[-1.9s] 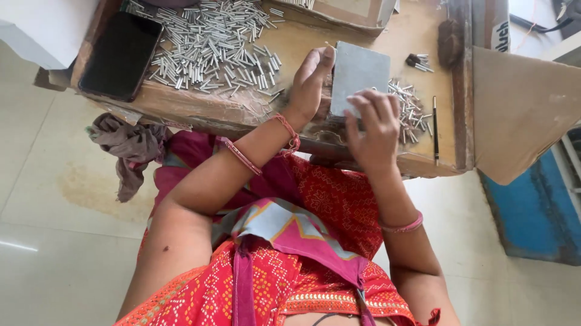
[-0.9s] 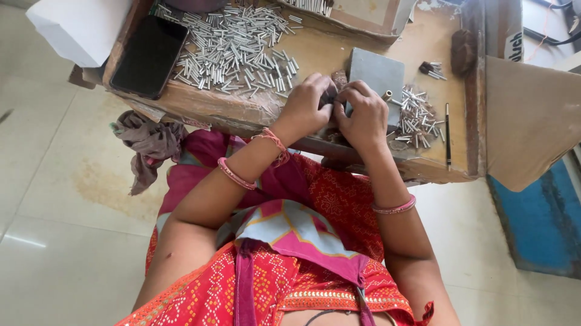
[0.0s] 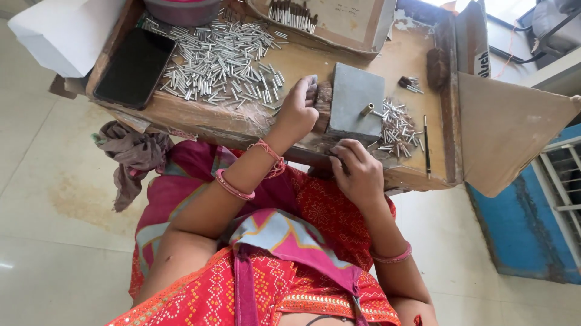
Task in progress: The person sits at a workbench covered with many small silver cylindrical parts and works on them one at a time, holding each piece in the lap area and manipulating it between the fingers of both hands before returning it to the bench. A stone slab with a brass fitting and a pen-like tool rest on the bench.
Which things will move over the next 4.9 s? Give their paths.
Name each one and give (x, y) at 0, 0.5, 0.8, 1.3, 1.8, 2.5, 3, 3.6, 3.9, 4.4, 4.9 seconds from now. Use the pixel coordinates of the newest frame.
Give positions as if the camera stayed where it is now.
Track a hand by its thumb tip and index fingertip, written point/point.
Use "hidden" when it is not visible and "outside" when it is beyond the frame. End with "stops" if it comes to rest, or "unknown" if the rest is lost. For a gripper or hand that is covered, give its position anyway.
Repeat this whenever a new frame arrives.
left hand: (311, 109)/(315, 77) (341, 157)/(351, 151) (347, 152)/(345, 149) (348, 160)/(347, 160) (288, 103)/(293, 96) (359, 173)/(374, 161) (365, 186)/(377, 180) (366, 180)/(361, 175) (363, 182)/(357, 176) (364, 184)/(360, 179) (365, 183)/(359, 190)
right hand: (333, 158)/(335, 150) (353, 154)/(352, 151) (349, 165)/(350, 159) (358, 164)/(362, 161) (361, 167)/(364, 164) (375, 169)/(371, 167) (379, 187)/(379, 179) (381, 184)/(381, 179) (373, 184)/(377, 182) (378, 185)/(391, 168) (373, 192)/(383, 182)

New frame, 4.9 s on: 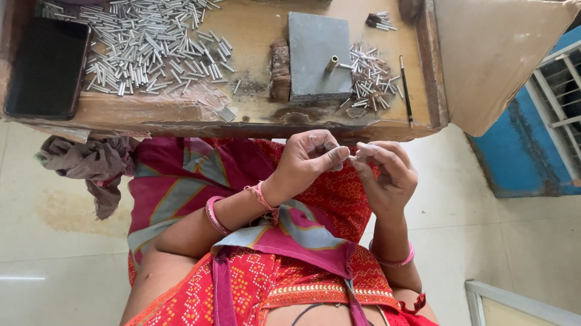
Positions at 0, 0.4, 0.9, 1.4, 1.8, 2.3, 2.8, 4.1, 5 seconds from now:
small silver metal tube: (350, 158) (352, 162) (350, 158) (348, 154) (351, 151) (356, 151) (358, 152) (349, 151) (347, 147)
left hand: (345, 151)/(340, 160) (349, 158)/(339, 163) (347, 160)/(338, 160) (347, 157)/(339, 157) (348, 150)/(343, 152) (352, 149)/(345, 151) (357, 152)/(349, 153) (350, 151)/(342, 152) (346, 147)/(341, 148)
right hand: (354, 160)/(363, 147) (354, 162)/(360, 158) (352, 159)/(356, 156) (350, 159)/(356, 157) (354, 155)/(360, 154) (359, 154)/(363, 152) (361, 156)/(365, 155) (355, 153)/(353, 150) (352, 153)/(351, 151)

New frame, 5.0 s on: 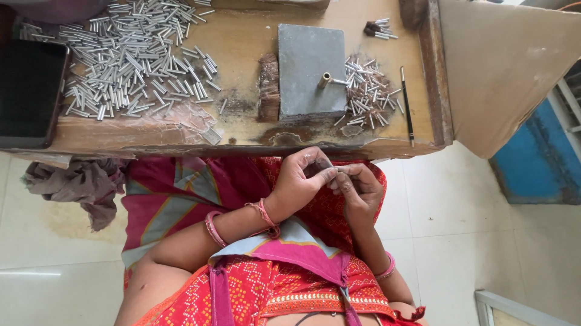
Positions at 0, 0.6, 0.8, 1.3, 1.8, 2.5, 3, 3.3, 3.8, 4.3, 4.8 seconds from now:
small silver metal tube: (335, 169) (339, 172) (338, 170) (334, 164) (327, 154) (340, 169) (337, 173) (335, 174) (338, 175) stops
left hand: (334, 171)/(328, 172) (336, 173)/(331, 174) (337, 172)/(331, 173) (331, 163)/(324, 165) (325, 155)/(318, 159) (334, 167)/(327, 170) (328, 172)/(325, 171) (330, 175)/(325, 171) (334, 176)/(327, 173) stops
right hand: (342, 175)/(340, 173) (344, 179)/(343, 176) (339, 181)/(341, 173) (333, 183)/(329, 178) (326, 186)/(321, 181) (333, 187)/(338, 174) (330, 184)/(331, 176) stops

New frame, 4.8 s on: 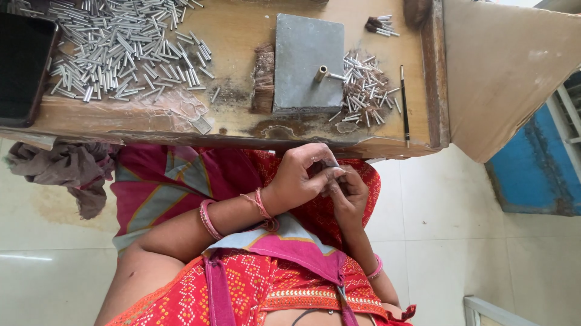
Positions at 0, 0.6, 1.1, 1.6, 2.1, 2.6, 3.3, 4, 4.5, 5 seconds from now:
small silver metal tube: (340, 168) (342, 169) (346, 171) (340, 173) (337, 175) (323, 157) (322, 153) (325, 156) stops
left hand: (337, 171)/(330, 167) (336, 171)/(329, 168) (340, 172)/(332, 173) (337, 174)/(324, 172) (335, 178)/(323, 176) (320, 156)/(311, 162) (315, 151)/(303, 157) (322, 159)/(313, 156) stops
right hand: (330, 180)/(331, 174) (339, 180)/(344, 169) (345, 176)/(349, 173) (339, 176)/(345, 174) (337, 177)/(344, 176) (320, 181)/(331, 157) (324, 166)/(330, 153) (330, 157)/(335, 151) stops

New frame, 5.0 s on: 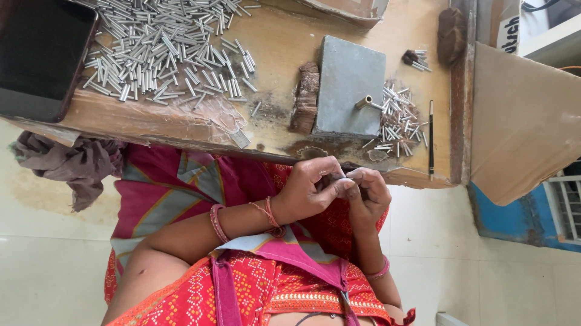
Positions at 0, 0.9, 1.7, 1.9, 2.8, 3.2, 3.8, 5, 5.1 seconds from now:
small silver metal tube: (350, 179) (355, 185) (354, 188) (352, 185) (362, 186) (361, 187) (362, 185) (372, 186) (370, 186)
left hand: (348, 184)/(337, 180) (352, 186)/(342, 186) (354, 191)/(343, 194) (350, 185)/(342, 190) (366, 187)/(353, 191) stops
right hand: (350, 181)/(354, 175) (360, 187)/(363, 181) (354, 196)/(357, 186) (348, 196)/(356, 181) (349, 193)/(357, 182) (350, 192)/(356, 182) (352, 191)/(356, 182) (373, 192)/(376, 187) (372, 192)/(376, 186)

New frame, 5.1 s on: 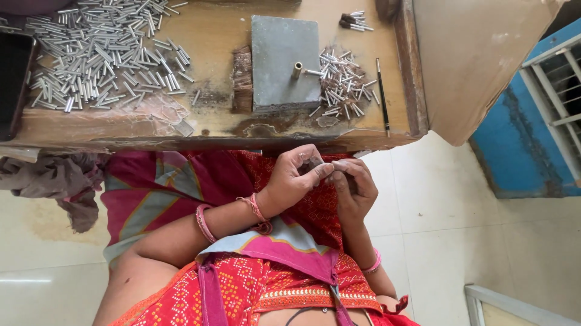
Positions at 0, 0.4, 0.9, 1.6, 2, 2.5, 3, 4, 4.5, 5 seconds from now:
small silver metal tube: (332, 166) (320, 164) (313, 160) (322, 159) (317, 164) (312, 162) (294, 127) hidden hidden hidden
left hand: (331, 167)/(321, 172) (316, 162)/(306, 171) (309, 159)/(299, 167) (317, 159)/(307, 159) (313, 165)/(306, 172) (309, 165)/(302, 169) (284, 132)/(274, 134) (232, 93)/(225, 88) (229, 89)/(224, 87) (242, 21)/(253, 16)
right hand: (336, 172)/(338, 165) (325, 170)/(327, 168) (319, 167)/(320, 166) (327, 157)/(325, 157) (325, 168)/(324, 157) (319, 162)/(318, 158) (303, 123)/(307, 122) (287, 117)/(283, 108) (305, 129)/(301, 120) (244, 99)/(238, 92)

